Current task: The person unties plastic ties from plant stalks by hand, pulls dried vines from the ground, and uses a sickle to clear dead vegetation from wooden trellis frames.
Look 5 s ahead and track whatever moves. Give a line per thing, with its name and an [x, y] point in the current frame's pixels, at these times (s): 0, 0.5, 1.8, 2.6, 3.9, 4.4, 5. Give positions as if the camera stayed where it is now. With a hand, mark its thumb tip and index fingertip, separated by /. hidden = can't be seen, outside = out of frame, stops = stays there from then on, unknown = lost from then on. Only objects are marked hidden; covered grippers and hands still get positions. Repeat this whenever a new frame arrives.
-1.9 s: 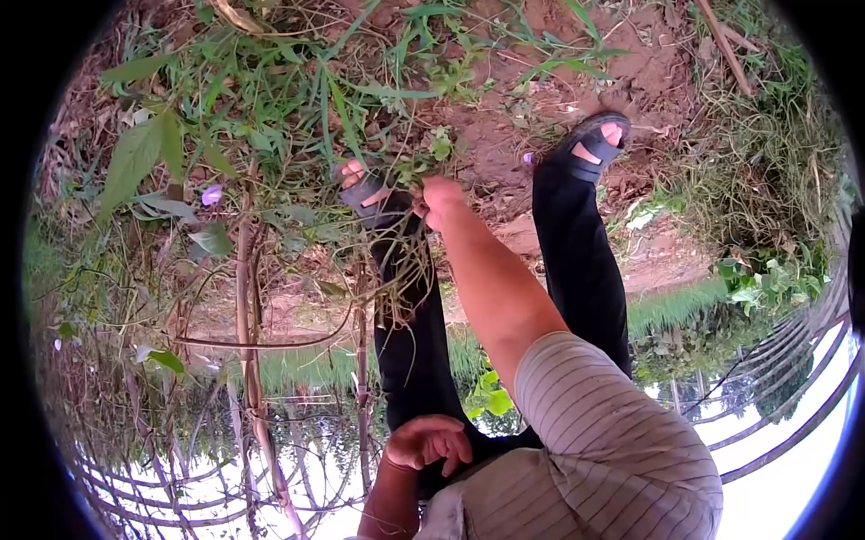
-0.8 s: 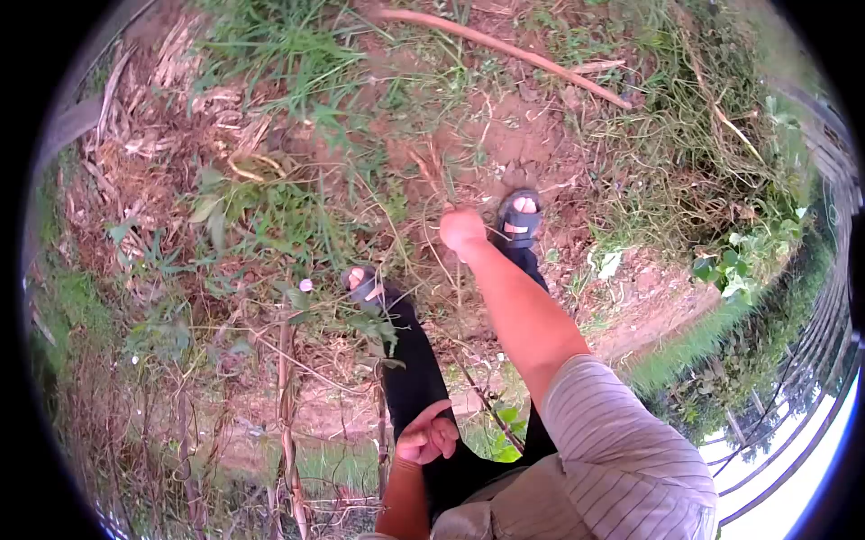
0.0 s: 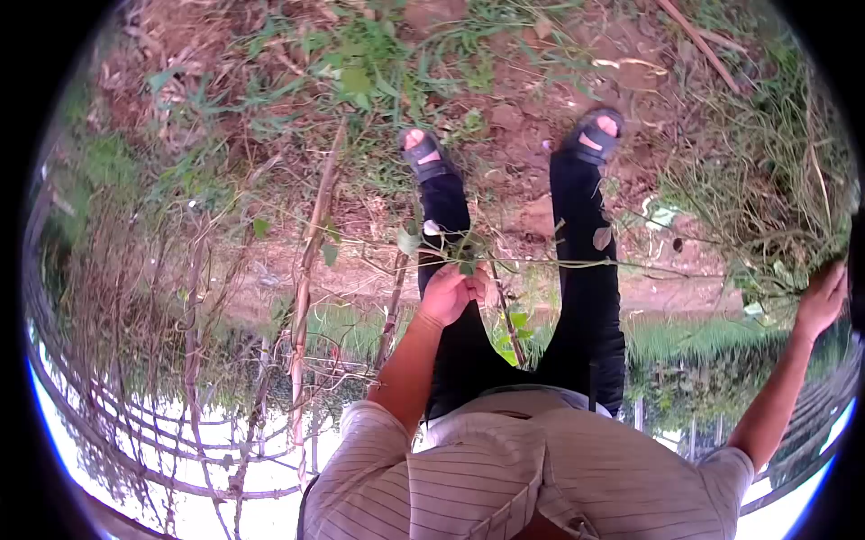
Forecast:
bunch of dried vines with roots: [811, 267] [683, 195] [496, 135] [482, 174] [494, 200] [501, 346] [408, 519]
dried vine stalk with reddish root: hidden [395, 168] [409, 161] hidden hidden hidden outside
thin cane stick: [324, 221] [324, 221] [324, 221] [324, 221] [373, 191] [291, 315] [297, 414]
left hand: [460, 271]/[480, 272] [408, 157]/[411, 154] [410, 175]/[412, 179] [423, 261]/[430, 255] [420, 291]/[423, 293] [389, 401]/[396, 395] outside
right hand: [827, 259]/[834, 254] [702, 190]/[689, 187] [491, 176]/[493, 161] [474, 173]/[480, 160] [477, 203]/[479, 182] [464, 349]/[456, 319] [396, 497]/[394, 476]

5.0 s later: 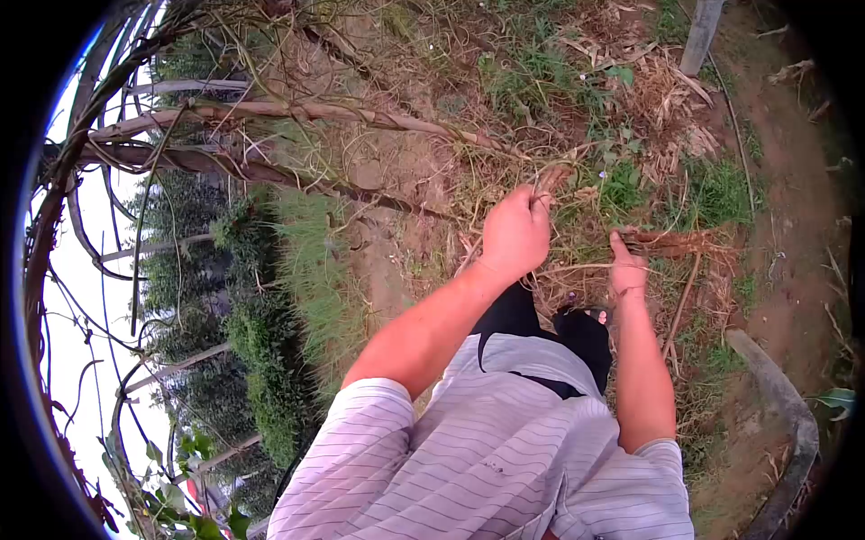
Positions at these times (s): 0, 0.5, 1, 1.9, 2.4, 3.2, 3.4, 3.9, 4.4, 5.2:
bunch of dried vines with roots: [646, 243] [569, 245] [558, 230] [706, 294] [701, 237] hidden hidden hidden hidden hidden
thin cane stick: [544, 156] [516, 147] [519, 177] [647, 238] [592, 205] [539, 193] stops
left hand: [551, 196]/[542, 201] [551, 209]/[547, 203] [444, 196]/[450, 202] [544, 243]/[533, 233] [508, 209]/[514, 233] [542, 285]/[541, 287] [579, 279]/[578, 283] [562, 281]/[561, 283] [551, 280]/[550, 280] [507, 303]/[512, 303]
right hand: [612, 234]/[616, 233] [531, 237]/[530, 229] [538, 220]/[533, 224] [705, 276]/[695, 275] [692, 210]/[681, 208] [612, 411]/[606, 412] [636, 369]/[631, 368] [572, 303]/[567, 302] [569, 302]/[568, 302] [584, 332]/[585, 329]

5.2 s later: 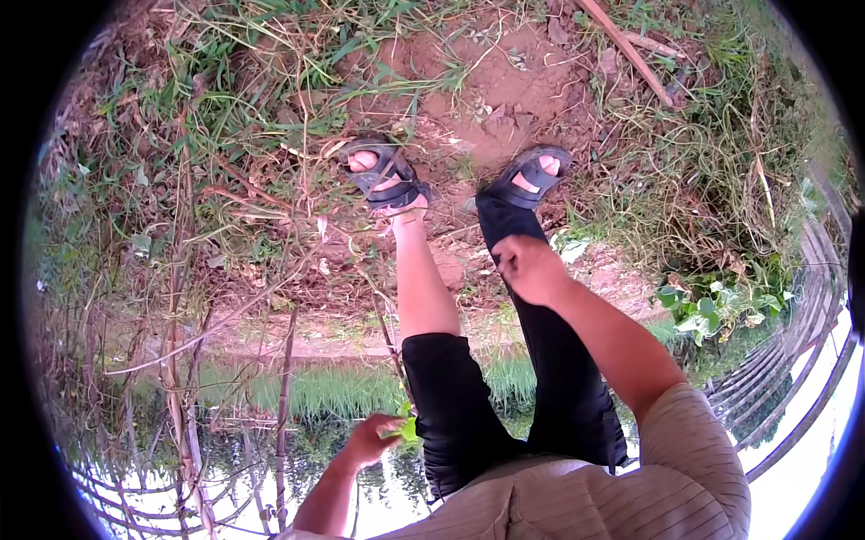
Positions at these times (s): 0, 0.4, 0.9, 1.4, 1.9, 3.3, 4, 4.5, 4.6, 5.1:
wooden-handled sickle: [620, 40] [620, 40] [620, 40] [620, 40] [620, 40] hidden hidden hidden hidden outside
left hand: [400, 436]/[402, 425] [486, 241]/[491, 216] [492, 274]/[489, 267] [532, 403]/[519, 401] [506, 328]/[511, 318] outside unknown
right hand: [506, 276]/[500, 262] [536, 243]/[539, 235] [541, 241]/[543, 235] [586, 398]/[586, 399] outside/[589, 10] unknown

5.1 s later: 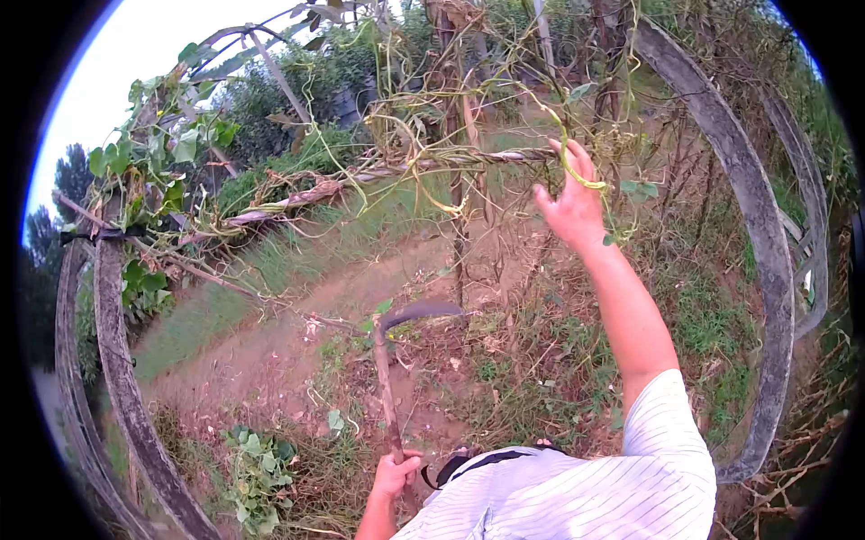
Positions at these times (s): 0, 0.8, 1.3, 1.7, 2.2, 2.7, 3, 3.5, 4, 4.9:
wooden-handled sickle: [387, 391] [360, 491] [314, 515] [260, 388] [451, 263] [432, 329] [443, 274] [429, 395] [439, 251] [370, 432]
vine-wrapped wooden pole: [392, 170] [392, 170] [530, 214] [601, 268] [626, 258] [641, 267] [627, 272] [643, 278] [639, 268] [548, 256]
left hand: [419, 459]/[420, 454] [440, 515]/[437, 510] [387, 524]/[387, 519] [373, 428]/[355, 402] [480, 332]/[473, 337] [446, 398]/[439, 404] [466, 348]/[459, 357] [440, 450]/[432, 458] [481, 333]/[477, 340] [438, 476]/[436, 478]
right hand: [540, 188]/[556, 146] [424, 258]/[402, 179] [473, 250]/[478, 227] [595, 274]/[583, 264] [607, 288]/[601, 282] [632, 295]/[629, 290] [607, 302]/[605, 295] [626, 295]/[623, 290] [621, 301]/[617, 295] [442, 72]/[471, 44]

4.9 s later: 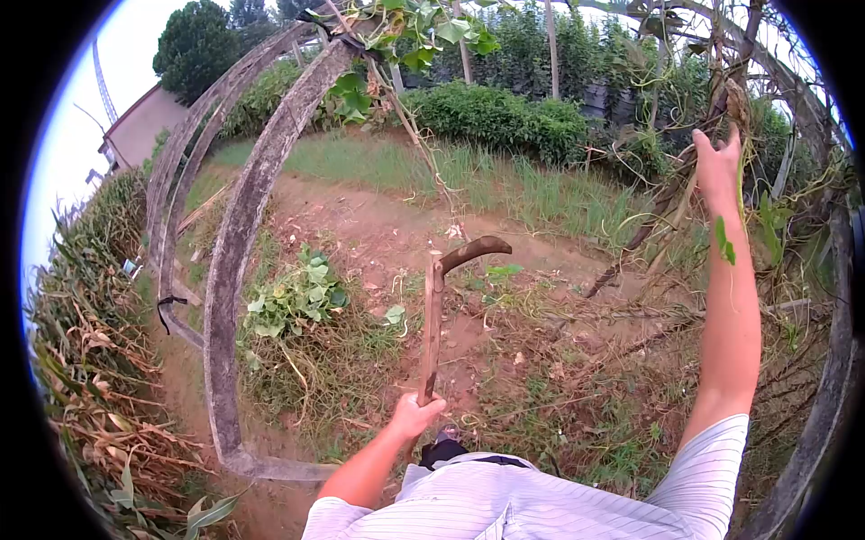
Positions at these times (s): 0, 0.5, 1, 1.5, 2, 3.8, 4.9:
wooden-handled sickle: [431, 331] [437, 259] [574, 179] [638, 167] [653, 178] [566, 297] [523, 318]
left hand: [443, 404]/[439, 405] [447, 315]/[447, 316] [553, 229]/[550, 238] [604, 220]/[595, 225] [610, 222]/[603, 223] [516, 308]/[514, 309] [475, 346]/[478, 343]
right hand: [694, 130]/[724, 127] [710, 81]/[736, 109] [717, 107]/[726, 117] [725, 97]/[738, 110] [735, 80]/[744, 73] [685, 64]/[701, 69] [691, 67]/[708, 79]

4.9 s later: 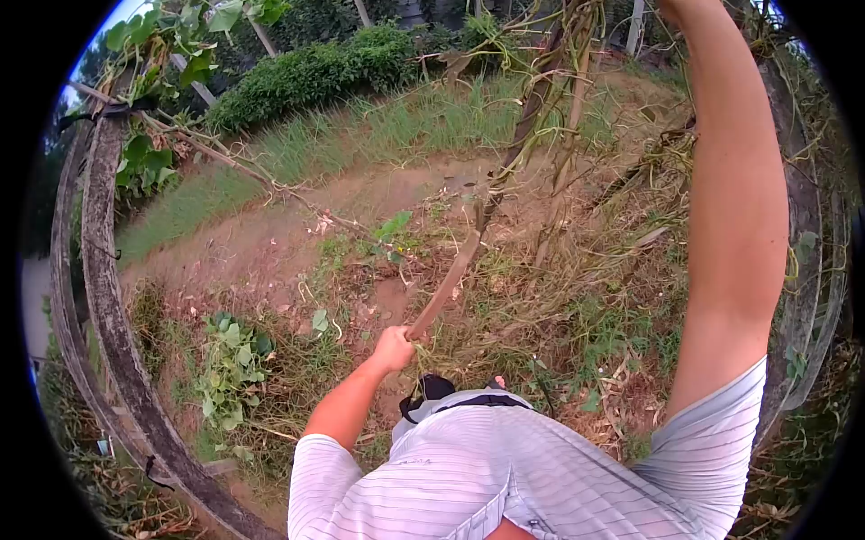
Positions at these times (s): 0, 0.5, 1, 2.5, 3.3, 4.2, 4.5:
wooden-handled sickle: [446, 286] [441, 318] [351, 323] [520, 58] [701, 189] [602, 220] [454, 349]
vine-wrapped wooden pole: [622, 254] [622, 254] [622, 254] [672, 293] [658, 349] [646, 420] [639, 449]
left hand: [416, 344]/[417, 337] [418, 361]/[409, 358] [364, 359]/[365, 356] [545, 313]/[545, 292] [639, 315]/[634, 307] [583, 425]/[592, 418] [420, 384]/[420, 375]
right hand: outside outside outside [651, 284]/[633, 287] [679, 352]/[665, 350] [641, 411]/[627, 413] [643, 440]/[630, 440]

